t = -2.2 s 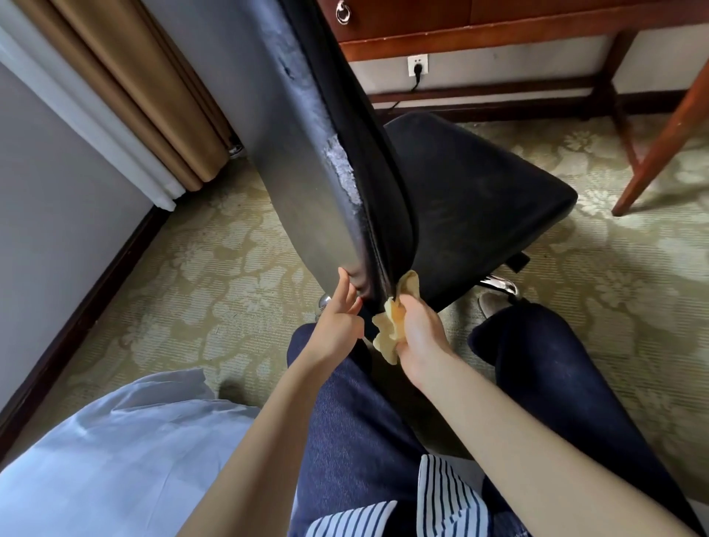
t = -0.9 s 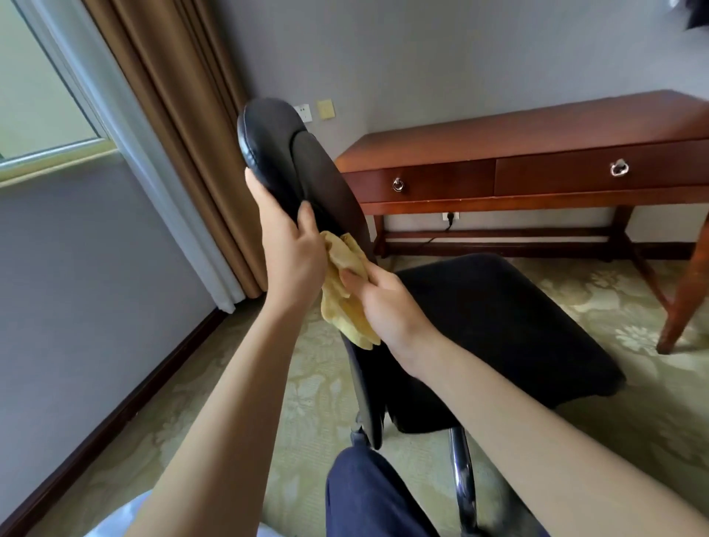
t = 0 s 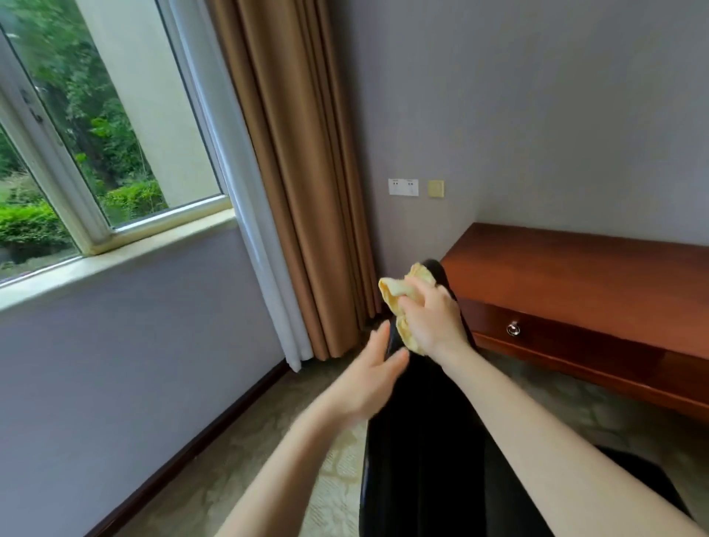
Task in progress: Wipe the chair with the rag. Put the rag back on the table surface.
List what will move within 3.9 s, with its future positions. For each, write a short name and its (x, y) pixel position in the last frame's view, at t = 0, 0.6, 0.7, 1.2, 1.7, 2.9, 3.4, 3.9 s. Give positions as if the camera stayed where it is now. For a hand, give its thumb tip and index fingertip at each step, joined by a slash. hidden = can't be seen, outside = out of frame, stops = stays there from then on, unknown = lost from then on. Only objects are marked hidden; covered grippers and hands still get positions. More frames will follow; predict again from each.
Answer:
yellow rag: (405, 299) (448, 422) (463, 429) (507, 469) (523, 534) outside hidden hidden
black swivel office chair: (438, 443) (465, 499) (470, 516) outside outside outside outside hidden
left hand: (408, 352)/(394, 314) (397, 433)/(382, 360) (418, 463)/(387, 385) (481, 494)/(465, 494) outside/(458, 512) outside unknown
right hand: (405, 293)/(405, 275) (446, 387)/(423, 382) (462, 392)/(435, 386) (513, 411)/(470, 387) (504, 509)/(469, 480) outside unknown

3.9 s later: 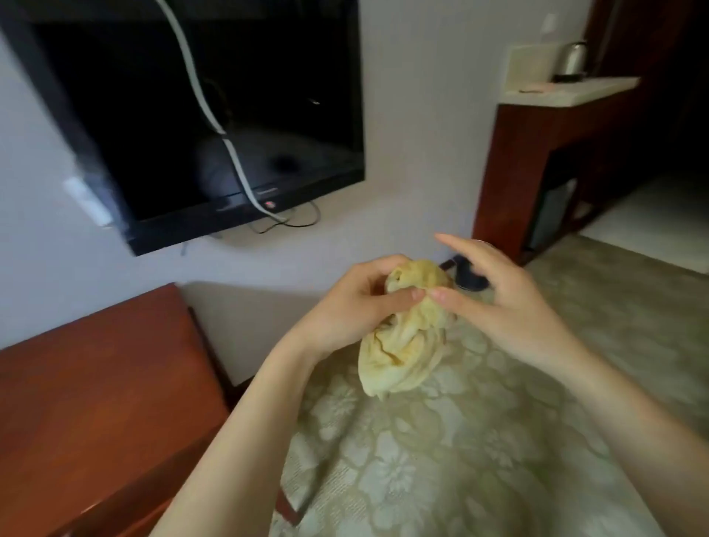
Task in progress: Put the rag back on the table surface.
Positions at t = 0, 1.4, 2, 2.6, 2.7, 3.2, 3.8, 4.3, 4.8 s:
yellow rag: (405, 330) (590, 162) (614, 130) (635, 107) (632, 108) (610, 80) (576, 93) (589, 82) (581, 88)
left hand: (420, 289)/(426, 289) (563, 157)/(562, 160) (596, 131)/(598, 128) (619, 94)/(622, 96) (616, 88)/(617, 92) (594, 61)/(594, 65) (552, 83)/(552, 84) (573, 77)/(572, 78) (578, 93)/(572, 95)
right hand: (426, 293)/(423, 253) (597, 159)/(607, 154) (628, 119)/(628, 120) (648, 93)/(646, 89) (643, 90)/(642, 89) (619, 60)/(618, 63) (587, 89)/(579, 83) (596, 72)/(595, 71) (590, 90)/(582, 85)

